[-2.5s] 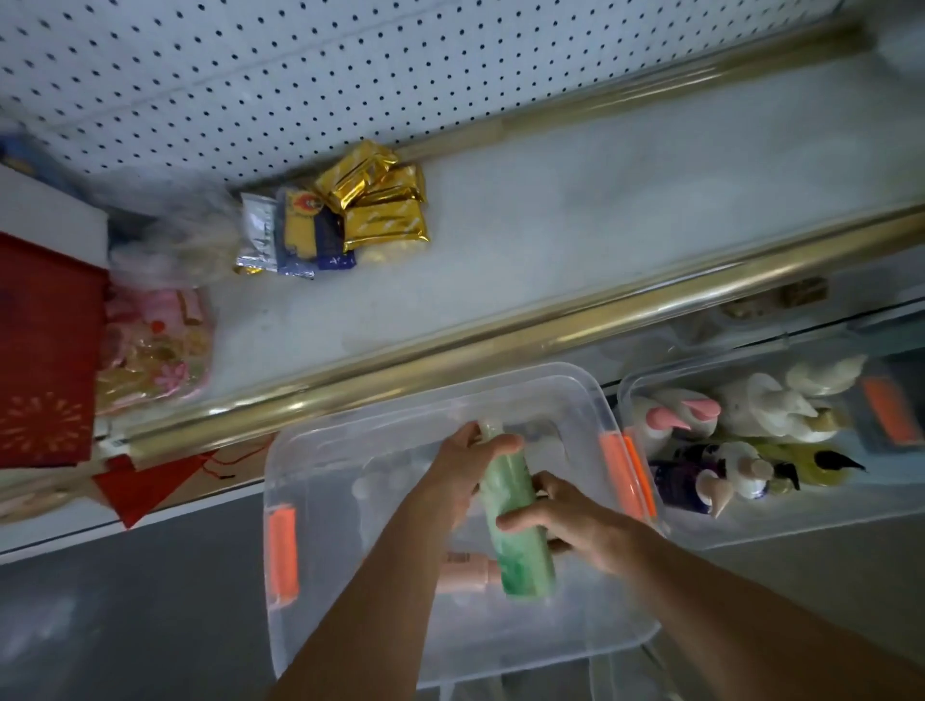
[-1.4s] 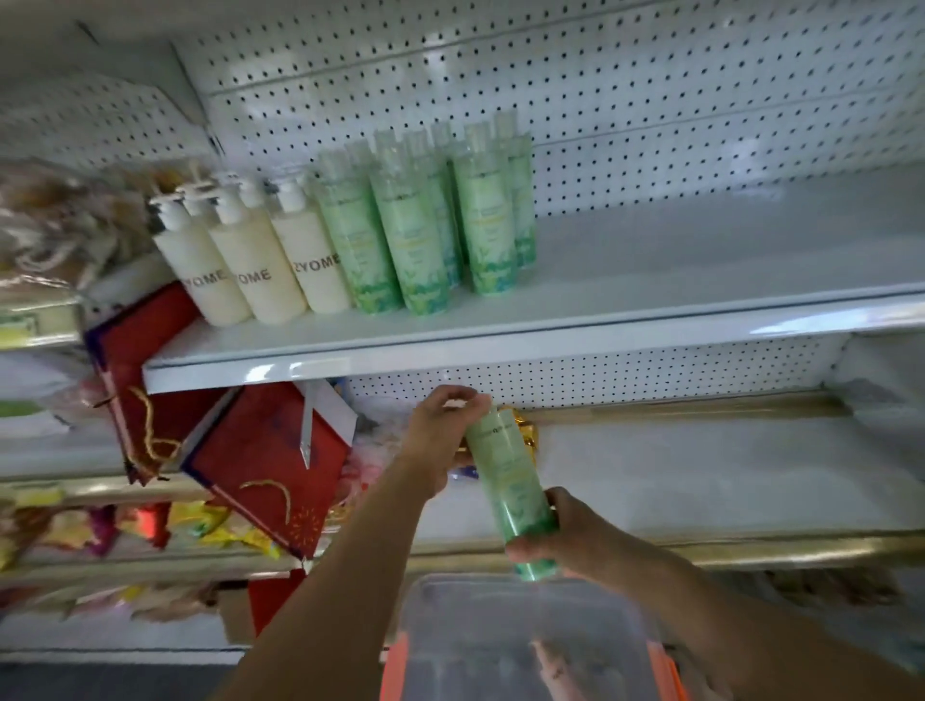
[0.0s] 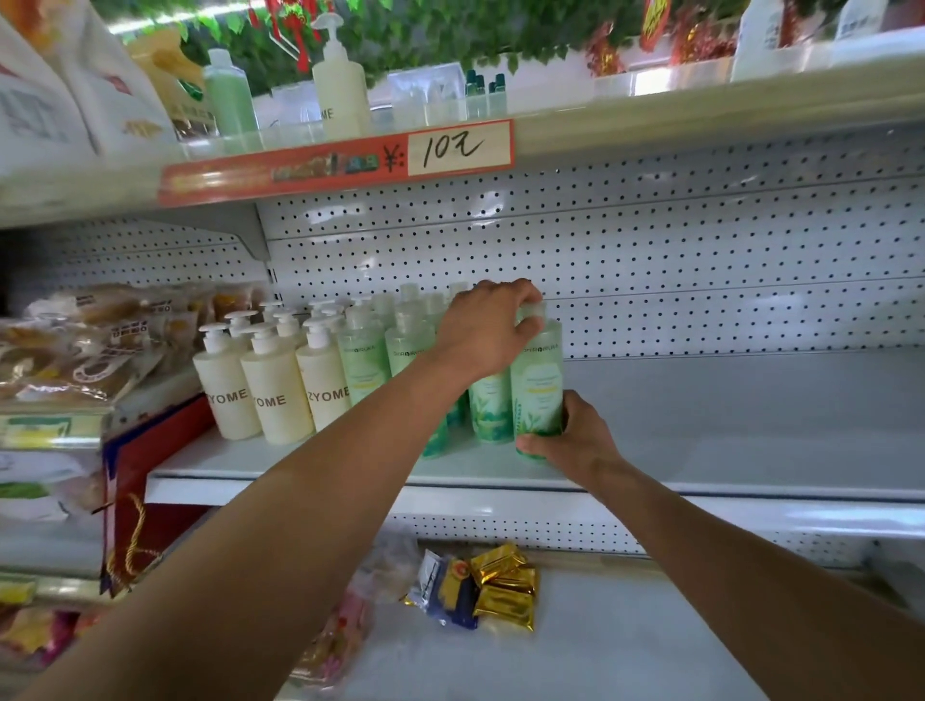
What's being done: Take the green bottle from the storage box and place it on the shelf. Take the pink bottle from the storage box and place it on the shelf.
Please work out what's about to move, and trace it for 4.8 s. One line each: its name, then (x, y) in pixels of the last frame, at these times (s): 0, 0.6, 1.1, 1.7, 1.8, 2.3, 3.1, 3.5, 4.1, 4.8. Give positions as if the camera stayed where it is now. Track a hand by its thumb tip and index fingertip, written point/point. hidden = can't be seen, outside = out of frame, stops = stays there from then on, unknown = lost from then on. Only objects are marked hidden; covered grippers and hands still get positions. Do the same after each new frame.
pink pump bottle: outside outside outside outside outside outside outside outside outside (634, 398)
left hand: (539, 312)/(536, 291) (537, 326)/(533, 288) (534, 410)/(532, 388) outside outside outside outside outside (488, 541)/(505, 551) (613, 285)/(618, 281)
right hand: (517, 444)/(540, 407) (518, 438)/(543, 403) (592, 474)/(577, 445) outside outside outside outside outside outside (608, 472)/(621, 417)

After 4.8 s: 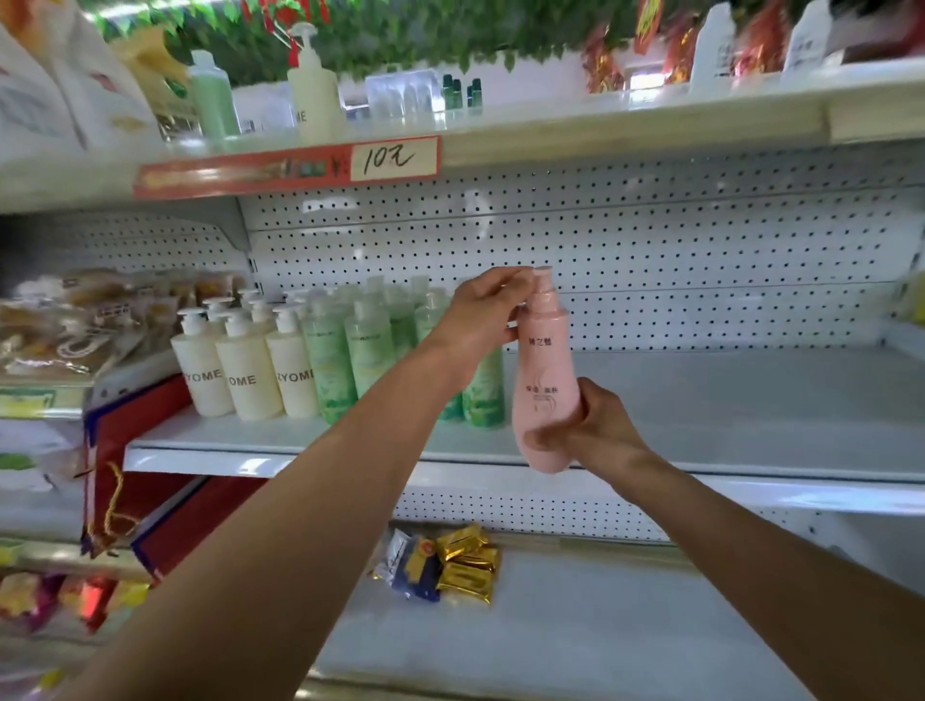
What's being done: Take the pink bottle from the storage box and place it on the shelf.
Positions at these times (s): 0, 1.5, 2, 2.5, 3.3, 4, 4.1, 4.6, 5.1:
pink pump bottle: (545, 380) (531, 332) (522, 327) stops
left hand: (530, 281)/(538, 278) (526, 265)/(532, 253) (490, 300)/(489, 283) (401, 563)/(405, 553) outside outside outside outside outside
right hand: (529, 446)/(547, 399) (513, 383)/(536, 356) (549, 402)/(550, 381) (458, 555)/(449, 543) outside outside outside outside (451, 628)/(466, 616)

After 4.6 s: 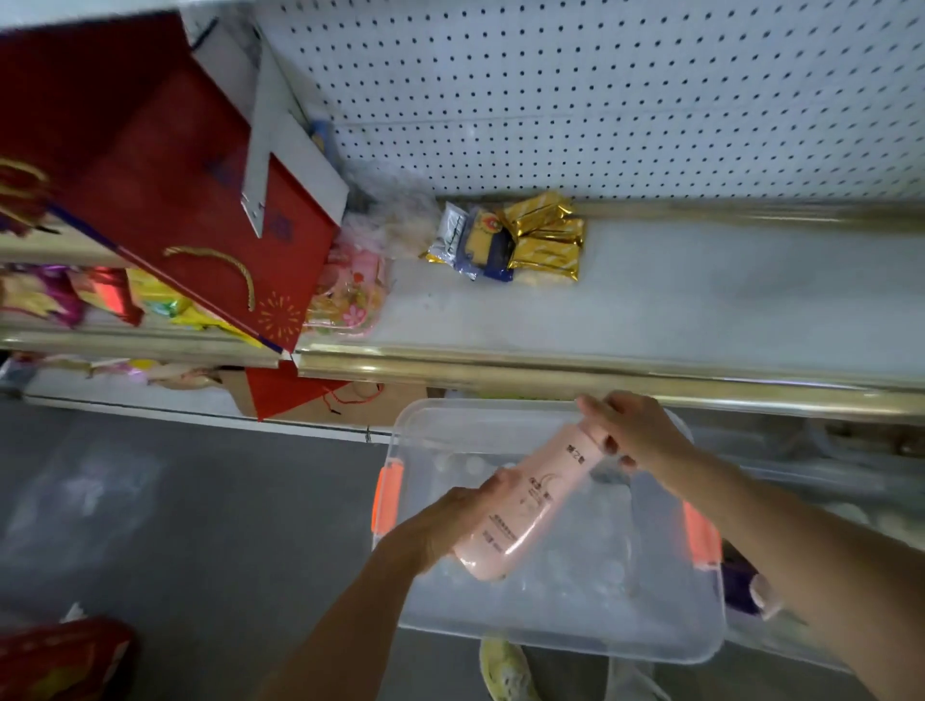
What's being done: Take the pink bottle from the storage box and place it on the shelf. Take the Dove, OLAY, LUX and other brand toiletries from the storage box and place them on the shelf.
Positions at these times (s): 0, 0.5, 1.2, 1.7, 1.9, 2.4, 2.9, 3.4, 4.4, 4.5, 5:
pink pump bottle: (529, 502) (624, 407) hidden hidden hidden outside outside outside stops
left hand: (514, 471)/(527, 511) (624, 512)/(570, 413) outside outside outside outside outside outside (916, 597)/(904, 586) outside/(915, 613) (787, 563)/(773, 550)
right hand: (580, 394)/(594, 425) (644, 290)/(650, 273) unknown

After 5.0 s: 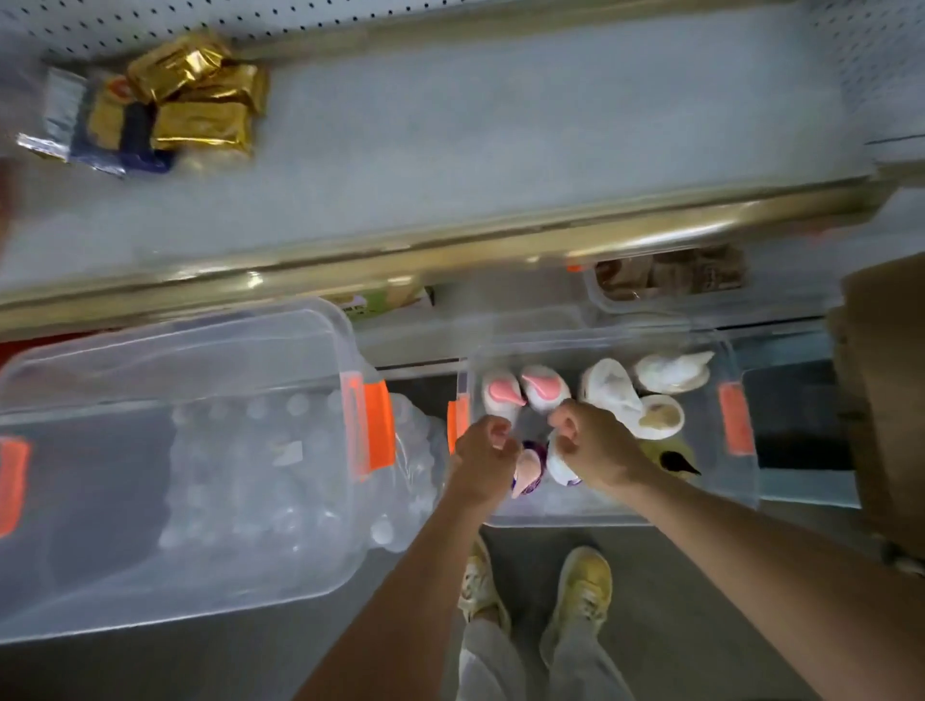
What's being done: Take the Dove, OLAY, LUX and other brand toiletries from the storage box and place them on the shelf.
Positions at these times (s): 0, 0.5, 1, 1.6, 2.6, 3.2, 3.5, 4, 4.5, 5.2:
white Dove bottle with pink pump: (502, 395) (499, 392) (502, 401) (544, 359) hidden hidden hidden hidden hidden hidden
left hand: (515, 439)/(511, 427) (492, 408)/(496, 384) (528, 423)/(491, 374) (536, 324)/(503, 284) unknown
right hand: (560, 434)/(552, 421) (519, 409)/(520, 399) (494, 391)/(518, 402) (490, 205)/(531, 271) unknown

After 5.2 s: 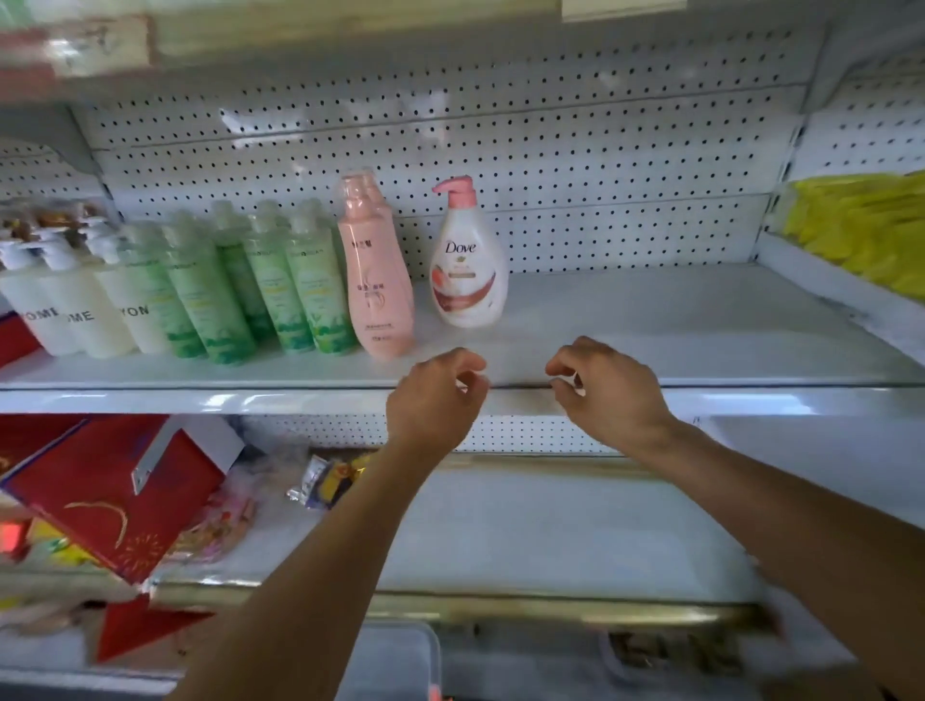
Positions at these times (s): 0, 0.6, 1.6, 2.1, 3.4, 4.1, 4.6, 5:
white Dove bottle with pink pump: hidden outside outside outside (564, 604) (507, 379) (467, 292) (463, 284)
left hand: (482, 374)/(485, 363) (530, 615)/(532, 609) outside outside (566, 651)/(543, 581) (509, 427)/(466, 368) (471, 344)/(443, 296) (472, 320)/(433, 282)
right hand: (558, 375)/(549, 370) (581, 607)/(570, 603) outside outside (552, 524)/(559, 511) (505, 350)/(481, 274) (455, 275)/(433, 213) (452, 257)/(454, 207)

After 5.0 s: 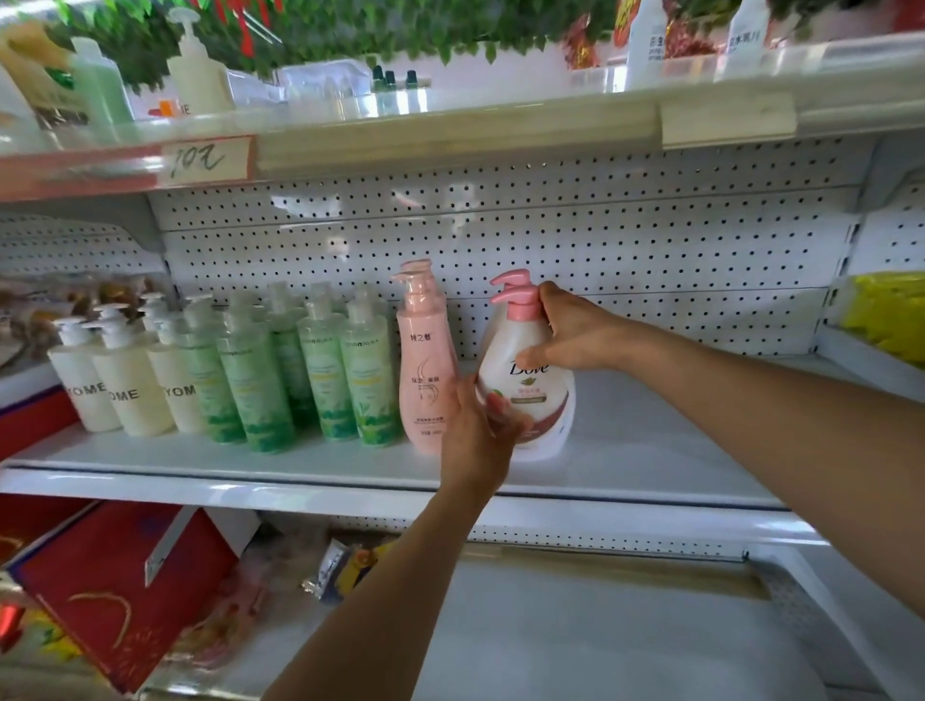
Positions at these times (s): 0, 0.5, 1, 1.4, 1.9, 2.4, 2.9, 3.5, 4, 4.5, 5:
left hand: (531, 420)/(490, 378) (515, 411)/(485, 382) (530, 492)/(523, 473) (628, 692)/(616, 672) outside outside outside outside outside outside outside
right hand: (517, 358)/(519, 307) (515, 358)/(526, 308) (627, 462)/(609, 437) (713, 666)/(692, 641) outside outside outside outside outside outside outside

